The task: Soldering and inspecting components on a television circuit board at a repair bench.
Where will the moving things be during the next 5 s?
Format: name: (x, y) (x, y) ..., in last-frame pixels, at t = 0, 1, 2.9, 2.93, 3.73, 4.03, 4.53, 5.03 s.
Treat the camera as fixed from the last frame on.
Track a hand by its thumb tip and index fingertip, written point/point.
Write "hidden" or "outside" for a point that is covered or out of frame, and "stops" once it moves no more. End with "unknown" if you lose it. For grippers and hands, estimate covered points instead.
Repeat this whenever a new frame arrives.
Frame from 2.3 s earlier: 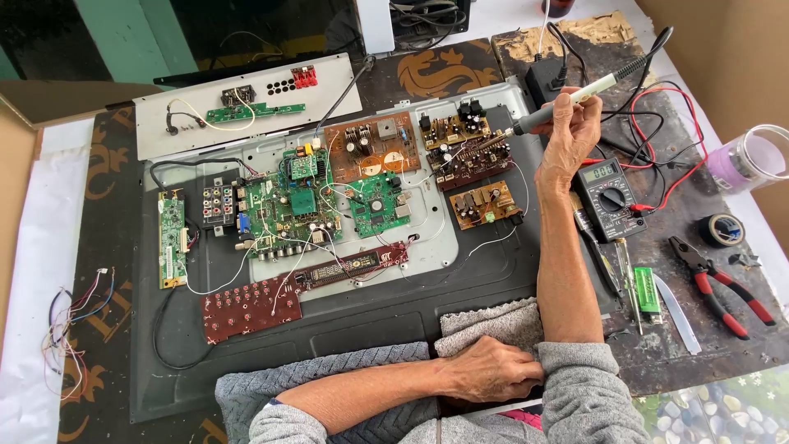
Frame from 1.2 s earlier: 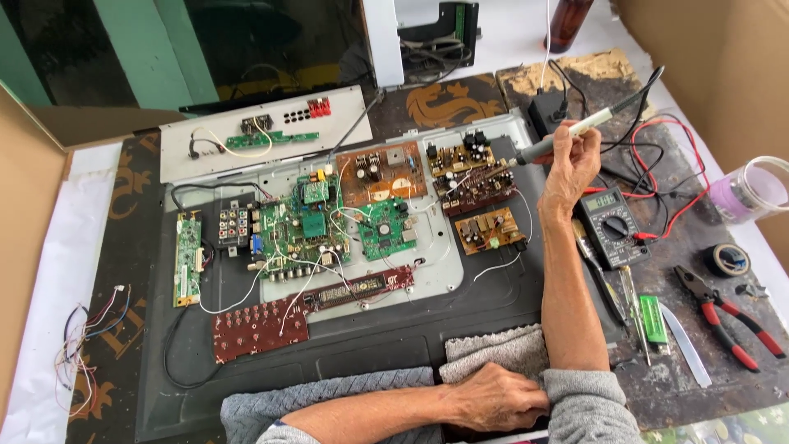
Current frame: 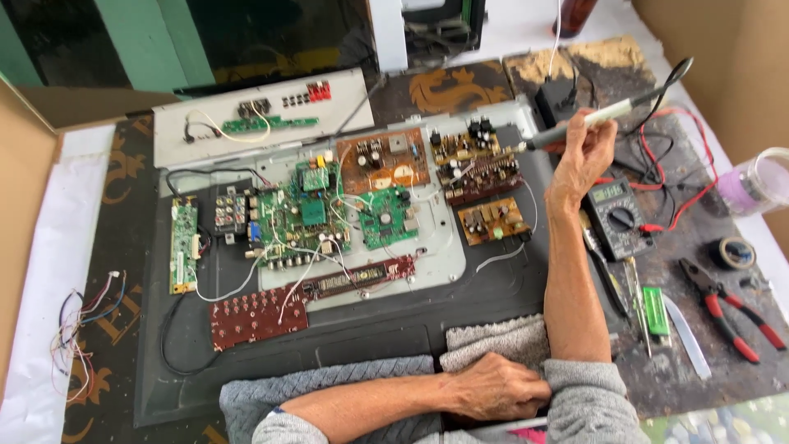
grey and white soldering iron: (571, 127) (578, 127) (587, 130) (587, 130) (578, 129) (574, 128) (582, 129) (566, 131)
right hand: (583, 116)/(579, 119) (590, 118)/(586, 116) (603, 122)/(601, 118) (602, 122)/(601, 117) (591, 120)/(591, 115) (587, 118)/(587, 116) (595, 119)/(596, 115) (578, 119)/(578, 117)

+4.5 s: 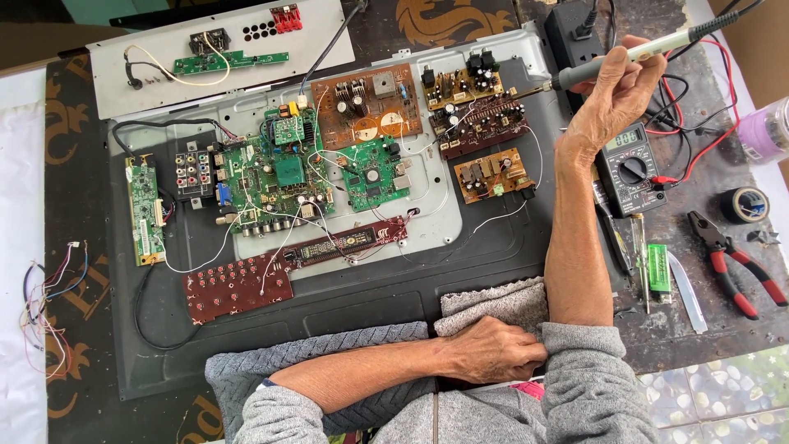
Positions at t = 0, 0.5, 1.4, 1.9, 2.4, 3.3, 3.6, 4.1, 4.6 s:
grey and white soldering iron: (605, 65) (588, 68) (586, 63) (584, 61) (591, 66) (583, 64) (580, 63) (586, 65) (588, 67)
right hand: (624, 53)/(624, 47) (604, 53)/(602, 50) (604, 50)/(602, 45) (602, 47)/(600, 47) (607, 48)/(604, 49) (594, 47)/(592, 43) (594, 49)/(590, 46) (602, 49)/(601, 46) (605, 52)/(601, 52)

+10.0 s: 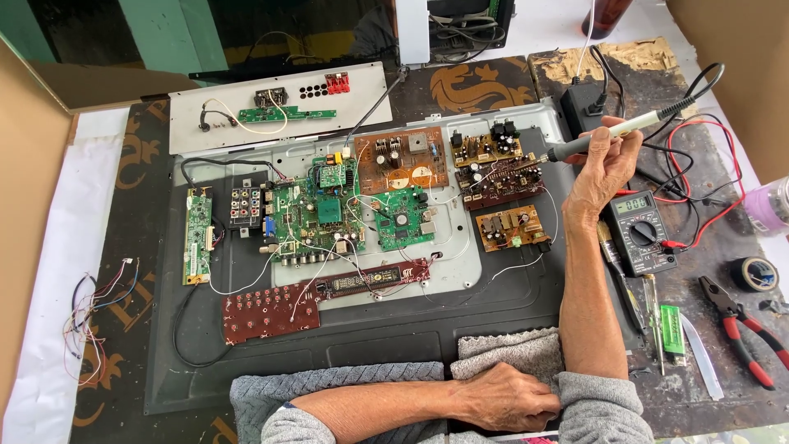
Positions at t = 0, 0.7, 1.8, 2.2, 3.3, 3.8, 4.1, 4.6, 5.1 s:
right hand: (607, 130)/(605, 125) (607, 131)/(604, 126) (600, 130)/(599, 124) (598, 130)/(597, 124) (599, 134)/(600, 128) stops

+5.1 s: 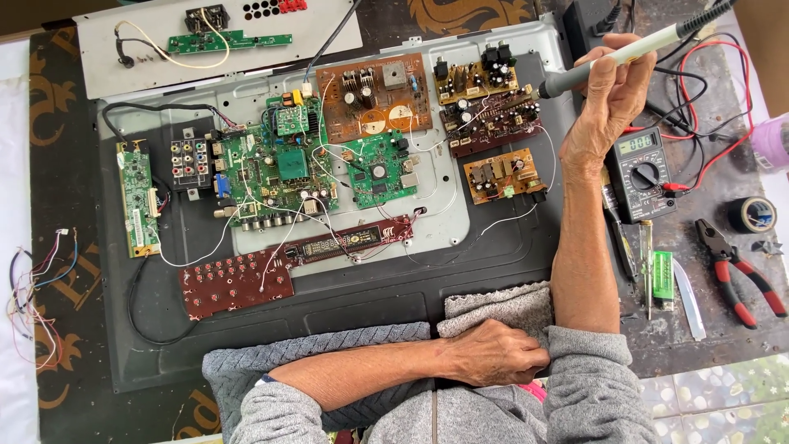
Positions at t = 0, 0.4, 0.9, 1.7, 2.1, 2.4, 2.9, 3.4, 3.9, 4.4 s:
grey and white soldering iron: (595, 69) (632, 68) (627, 67) (611, 66) (606, 67) (601, 69) (605, 65) (587, 64) (587, 64) (580, 66)
right hand: (614, 59)/(611, 45) (650, 61)/(655, 45) (649, 62)/(653, 41) (626, 60)/(630, 40) (620, 59)/(623, 43) (615, 62)/(619, 47) (621, 55)/(621, 45) (598, 53)/(599, 47) stops

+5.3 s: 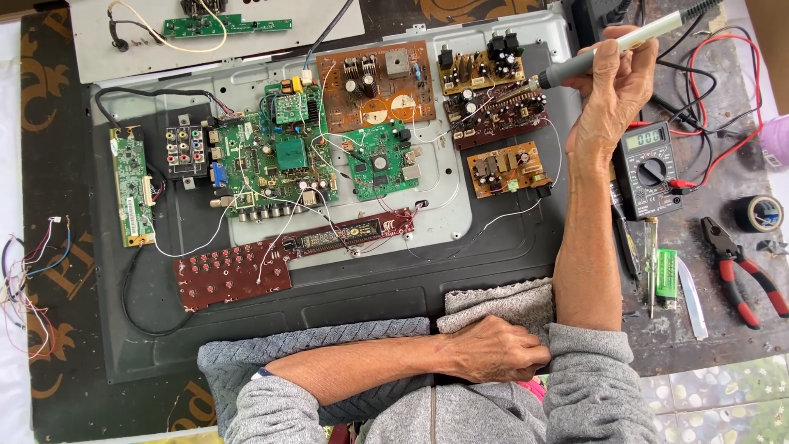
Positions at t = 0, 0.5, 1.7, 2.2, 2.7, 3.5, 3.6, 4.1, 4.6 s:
grey and white soldering iron: (598, 58) (611, 58) (600, 58) (610, 57) (613, 55) (647, 54) (650, 55) (642, 56) (644, 60)
right hand: (613, 44)/(611, 38) (627, 46)/(623, 39) (615, 47)/(614, 38) (630, 45)/(629, 35) (628, 46)/(636, 36) (654, 48)/(663, 38) (655, 45)/(664, 37) (661, 47)/(666, 37) (669, 53)/(672, 40)

